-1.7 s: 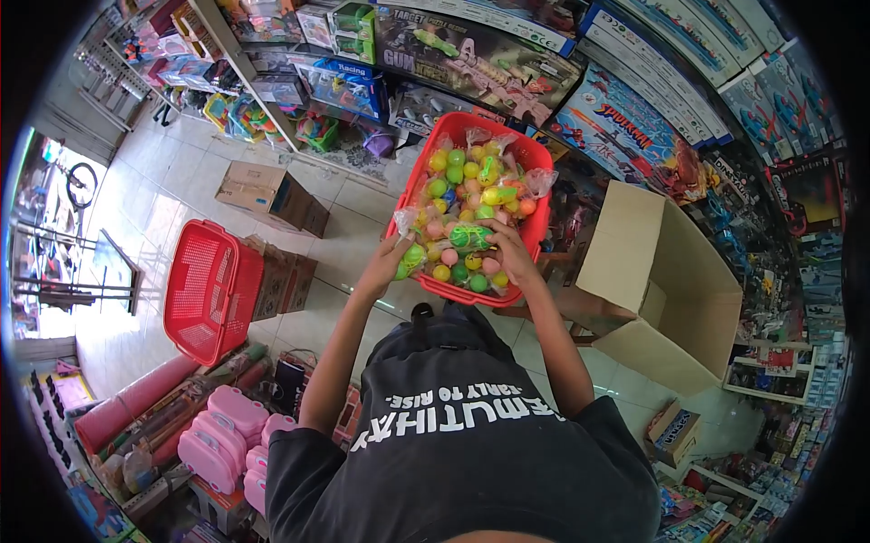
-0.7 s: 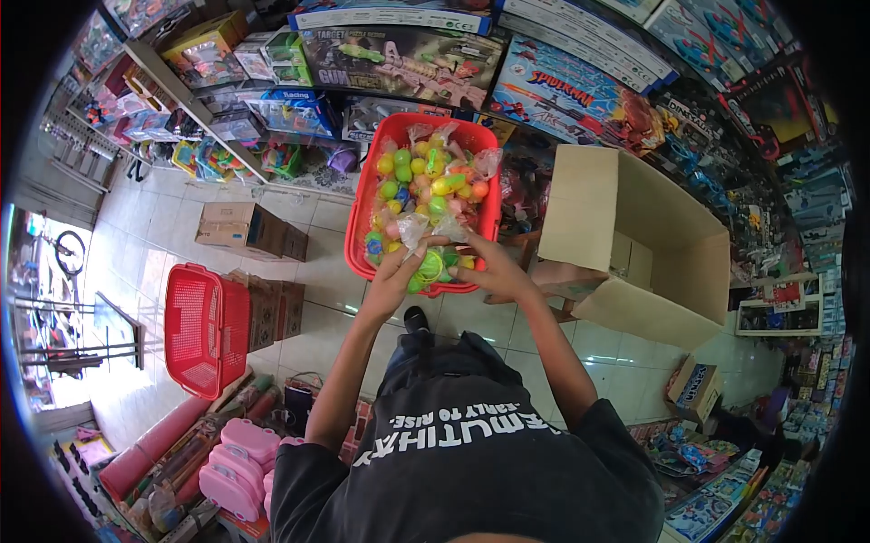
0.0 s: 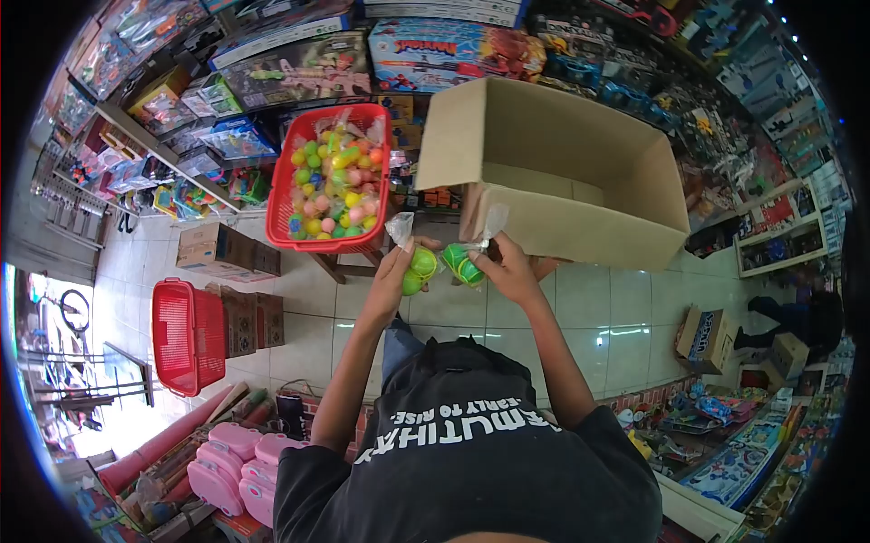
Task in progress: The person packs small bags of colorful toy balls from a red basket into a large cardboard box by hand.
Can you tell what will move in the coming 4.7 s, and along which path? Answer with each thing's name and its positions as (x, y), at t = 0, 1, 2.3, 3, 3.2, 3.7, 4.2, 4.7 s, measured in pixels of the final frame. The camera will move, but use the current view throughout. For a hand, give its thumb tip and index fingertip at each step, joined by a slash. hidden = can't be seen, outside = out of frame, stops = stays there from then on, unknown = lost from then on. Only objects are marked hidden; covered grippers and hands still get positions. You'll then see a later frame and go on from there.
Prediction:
bag of lime-green balls: (419, 267) (549, 153) (520, 186) (549, 206) (555, 219) (536, 242) (528, 246) (525, 247)
bag of dark green balls: (462, 263) (591, 173) (517, 243) stops
left hand: (410, 242)/(433, 245) (551, 130)/(553, 135) (538, 175)/(528, 178) (555, 179)/(548, 195) (545, 197)/(541, 208) (516, 238)/(522, 234) (511, 241)/(514, 241) (519, 225)/(526, 226)
right hand: (473, 256)/(475, 238) (607, 172)/(603, 157) (519, 237)/(520, 233) (549, 198)/(541, 205) (551, 209)/(546, 214) (538, 237)/(536, 233) (529, 243)/(531, 248) (526, 243)/(530, 252)

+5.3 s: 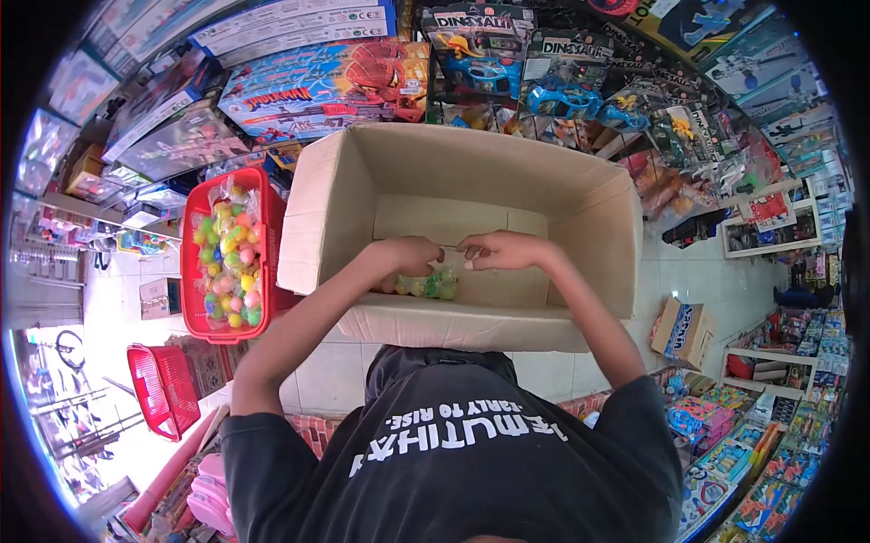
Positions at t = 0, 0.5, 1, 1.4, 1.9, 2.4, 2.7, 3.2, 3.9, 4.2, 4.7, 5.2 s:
bag of bright green balls: hidden hidden (210, 231) (210, 231) (210, 231) (210, 231) (210, 231) (205, 238) (194, 271) (190, 264) (193, 276) (190, 288)
left hand: (426, 274)/(435, 261) (392, 369)/(397, 362) (374, 393)/(372, 389) (320, 397)/(321, 395) (249, 374)/(252, 368) (182, 291)/(179, 279) (180, 261)/(174, 249) (180, 262)/(176, 252) (175, 263)/(187, 258) (172, 265)/(181, 262) (175, 263)/(185, 268) (172, 282)/(183, 286)
right hand: (472, 275)/(463, 259) (453, 387)/(440, 383) (456, 363)/(458, 363) (392, 364)/(396, 364) (264, 351)/(270, 352) (200, 284)/(204, 277) (200, 240)/(198, 223) (201, 245)/(204, 239) (195, 269)/(199, 263) (209, 231)/(208, 217) (222, 236)/(220, 218) (224, 246)/(220, 225)

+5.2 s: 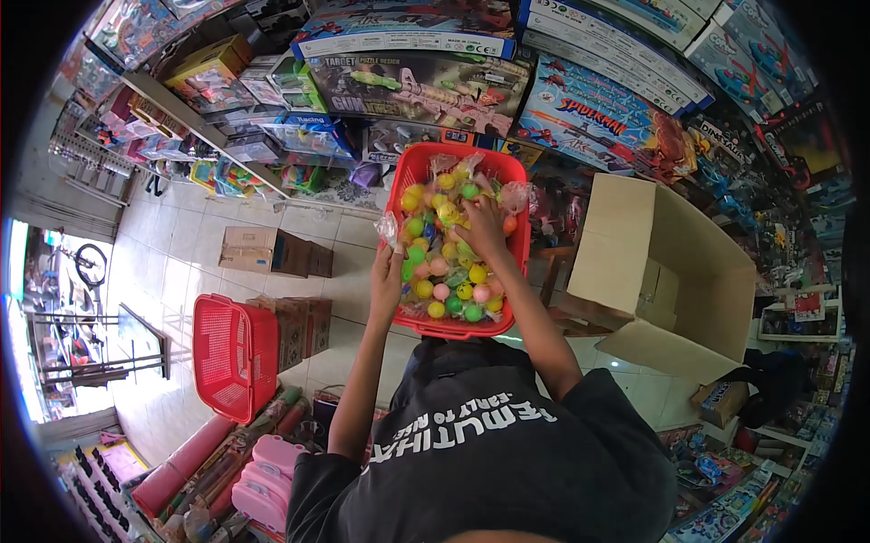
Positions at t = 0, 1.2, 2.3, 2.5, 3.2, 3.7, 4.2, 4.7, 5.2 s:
bag of bright green balls: (409, 261) (465, 342) (665, 402) (704, 362) (670, 282) (649, 281) (653, 287) (653, 292) (639, 318)
bag of yellow balls with green string: (446, 212) (490, 336) (697, 408) (723, 383) (684, 311) (641, 319) (641, 319) (662, 314) (662, 314)
left hand: (397, 248)/(405, 257) (471, 302)/(481, 299) (690, 374)/(686, 374) (728, 330)/(721, 328) (689, 271)/(676, 280) (668, 269)/(652, 274) (671, 271)/(654, 280) (669, 275)/(647, 283) (633, 328)/(627, 308)
right hand: (459, 225)/(466, 201) (488, 335)/(502, 327) (690, 412)/(684, 414) (717, 389)/(711, 391) (677, 314)/(678, 313) (630, 325)/(636, 326) (631, 319)/(628, 326) (658, 297)/(650, 291) (644, 319)/(644, 323)

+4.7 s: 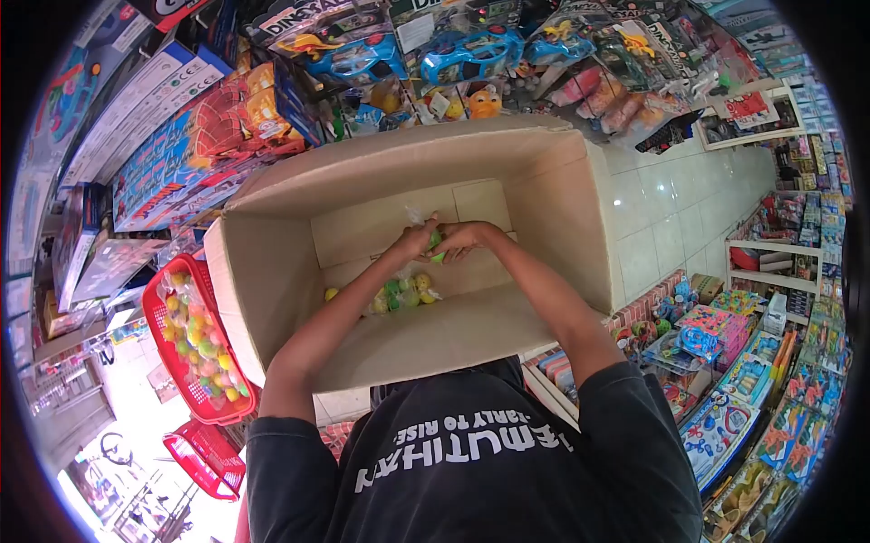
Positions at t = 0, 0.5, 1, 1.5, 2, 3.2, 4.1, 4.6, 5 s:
bag of bright green balls: (435, 242) (453, 268) (441, 284) (442, 287) (439, 305) hidden hidden hidden hidden
bag of yellow balls with green string: (426, 288) (426, 288) (425, 288) (428, 289) (425, 309) hidden hidden hidden hidden
left hand: (437, 214)/(429, 229) (437, 293)/(426, 267) (422, 301)/(429, 266) (424, 303)/(441, 268) (429, 298)/(431, 271) (384, 402)/(382, 395) (280, 436)/(286, 431) (200, 427)/(202, 418) (177, 389)/(170, 381)
right hand: (430, 255)/(434, 239) (456, 269)/(463, 270) (455, 294)/(450, 278) (463, 299)/(467, 292) (471, 262)/(483, 247) (439, 385)/(442, 384) (302, 414)/(306, 409) (225, 449)/(228, 441) (200, 389)/(194, 373)

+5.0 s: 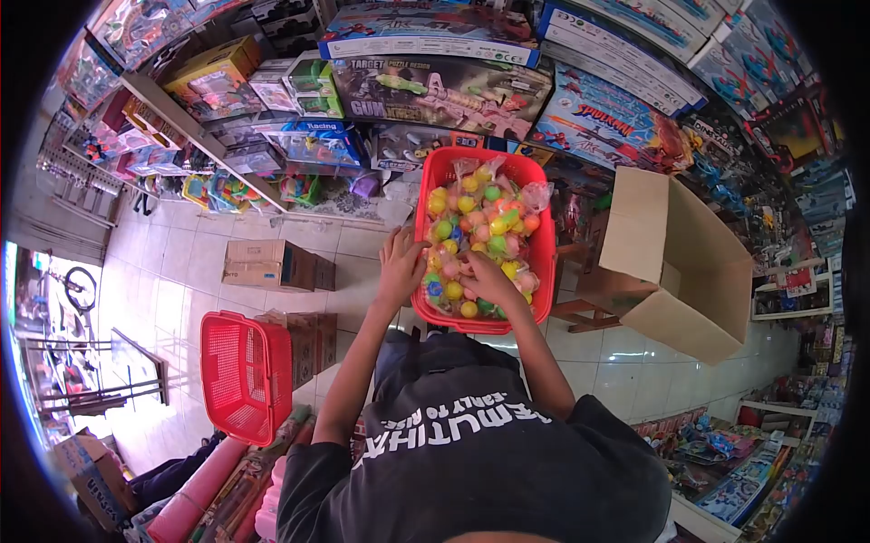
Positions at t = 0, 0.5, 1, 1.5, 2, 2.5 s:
bag of yellow balls: hidden hidden hidden (448, 243) (430, 234) (424, 240)
left hand: (422, 259)/(425, 245) (428, 245)/(431, 227) (428, 247)/(430, 227) (445, 255)/(442, 225) (427, 236)/(428, 214) (420, 235)/(424, 219)
right hand: (457, 279)/(459, 259) (449, 266)/(445, 245) (453, 266)/(446, 249) (473, 254)/(462, 229) (462, 238)/(455, 221) (467, 294)/(470, 266)

